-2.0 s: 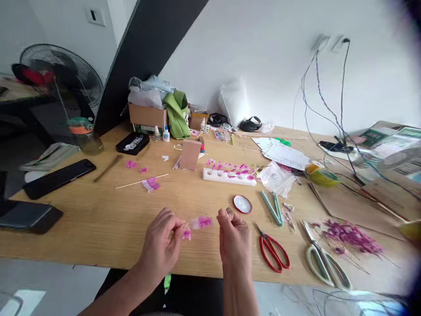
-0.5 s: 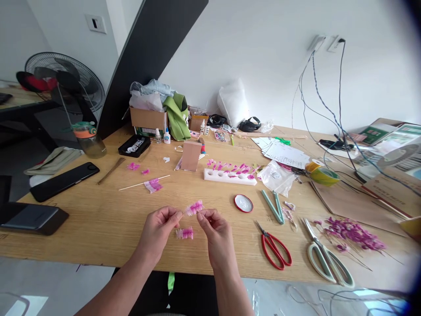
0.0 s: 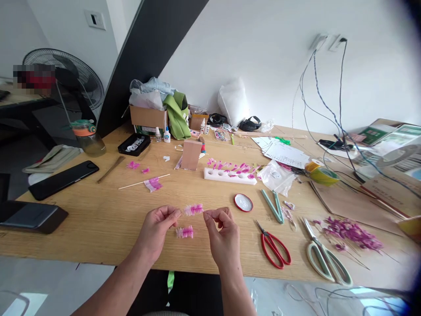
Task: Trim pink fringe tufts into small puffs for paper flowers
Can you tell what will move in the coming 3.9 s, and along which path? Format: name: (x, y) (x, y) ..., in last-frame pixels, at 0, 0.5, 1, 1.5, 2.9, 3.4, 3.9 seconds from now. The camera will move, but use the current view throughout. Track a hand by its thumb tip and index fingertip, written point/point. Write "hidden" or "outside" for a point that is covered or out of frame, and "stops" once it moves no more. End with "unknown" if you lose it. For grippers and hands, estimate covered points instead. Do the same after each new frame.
pink and white fringe tuft on wire: (194, 210) (182, 204) (114, 191) (104, 191) hidden hidden hidden
round wooden disc: hidden hidden hidden hidden (189, 145) (189, 144) (192, 117)
small rectangular wooden block: hidden hidden (188, 144) (188, 144) (188, 144) (189, 140) (197, 117)
left hand: (183, 211)/(175, 224) (171, 209)/(163, 222) (101, 201)/(100, 214) (90, 199)/(92, 211) unknown
right hand: (207, 213)/(205, 218) (215, 212)/(212, 212) (166, 175)/(165, 180) (163, 172)/(162, 176) (191, 150)/(186, 140) (191, 148)/(188, 139) (198, 127)/(194, 114)

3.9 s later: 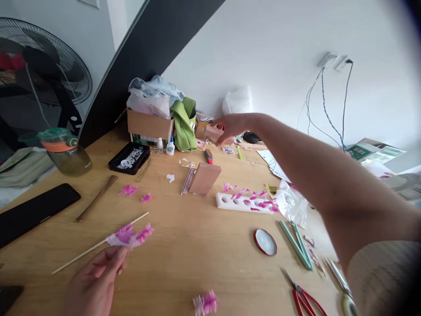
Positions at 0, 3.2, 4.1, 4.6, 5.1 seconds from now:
round wooden disc: (207, 133) (194, 227) stops
small rectangular wooden block: (214, 133) (196, 234) stops
right hand: (216, 147)/(209, 128) (283, 211)/(287, 207) (299, 176)/(296, 180) (278, 201)/(279, 201) (248, 219)/(249, 204)

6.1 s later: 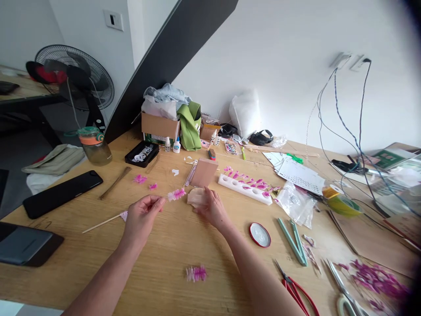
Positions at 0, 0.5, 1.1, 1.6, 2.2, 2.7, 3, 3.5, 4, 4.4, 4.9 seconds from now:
pink and white fringe tuft on wire: (176, 194) (182, 188) (193, 198) (193, 198) (179, 194) stops
small rectangular wooden block: (198, 199) (199, 197) (218, 230) (218, 229) (217, 230) (217, 230) (217, 230) (217, 230) (217, 230) (217, 230) (213, 228)
left hand: (166, 199)/(162, 203) (173, 192)/(170, 195) (187, 196)/(183, 201) (187, 196)/(183, 201) (174, 195)/(167, 197) (174, 198)/(167, 201) (171, 198)/(167, 200) stops
right hand: (197, 210)/(203, 187) (207, 202)/(204, 195) (226, 227)/(226, 214) (222, 222)/(221, 214) (199, 198)/(196, 196) (204, 195)/(198, 196) (208, 206)/(194, 198) (200, 200)/(197, 201) (203, 197)/(198, 203) (202, 197)/(198, 203) (198, 207)/(190, 197)

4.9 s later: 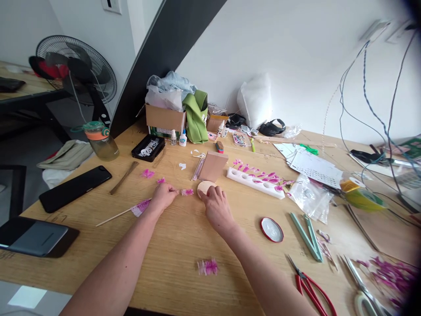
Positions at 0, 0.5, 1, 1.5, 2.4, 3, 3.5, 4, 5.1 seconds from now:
small rectangular wooden block: (224, 223) (220, 221) (226, 221) (211, 195) stops
right hand: (208, 202)/(199, 192) (219, 198)/(210, 188) (231, 232)/(225, 222) (212, 205)/(208, 191) (212, 209)/(207, 194) (212, 208)/(206, 194) (208, 202)/(206, 190) (213, 203)/(209, 190) (212, 207)/(206, 191)

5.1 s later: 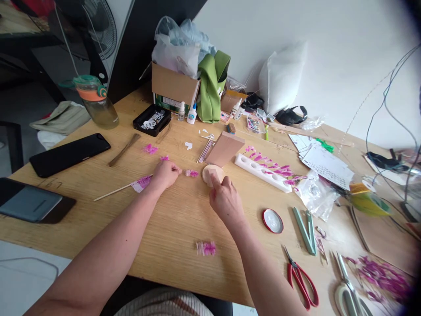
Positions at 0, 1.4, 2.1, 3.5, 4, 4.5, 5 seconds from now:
right hand: (216, 192)/(212, 175) (212, 184)/(208, 170) (216, 191)/(211, 174) (213, 187)/(207, 173) (223, 186)/(217, 169) (219, 193)/(213, 176) (217, 194)/(212, 177)

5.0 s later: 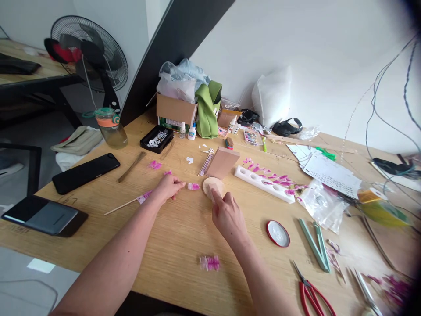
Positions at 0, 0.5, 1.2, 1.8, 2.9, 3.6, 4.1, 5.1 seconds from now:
pink and white fringe tuft on wire: (193, 186) (193, 188) (193, 187) (193, 187) (199, 185) (196, 190) (196, 186) (209, 197)
small rectangular wooden block: (214, 191) (216, 192) (214, 189) (213, 190) (249, 218) (217, 195) (228, 197) hidden
left hand: (186, 184)/(182, 189) (185, 186)/(184, 190) (185, 186)/(185, 188) (185, 186)/(185, 188) (191, 184)/(189, 186) (188, 187)/(187, 190) (188, 185)/(186, 188) (201, 192)/(194, 193)
right hand: (218, 206)/(213, 189) (221, 206)/(215, 188) (218, 200)/(212, 183) (215, 198)/(210, 183) (249, 220)/(258, 206) (216, 201)/(213, 188) (227, 202)/(226, 188) (228, 202)/(227, 209)

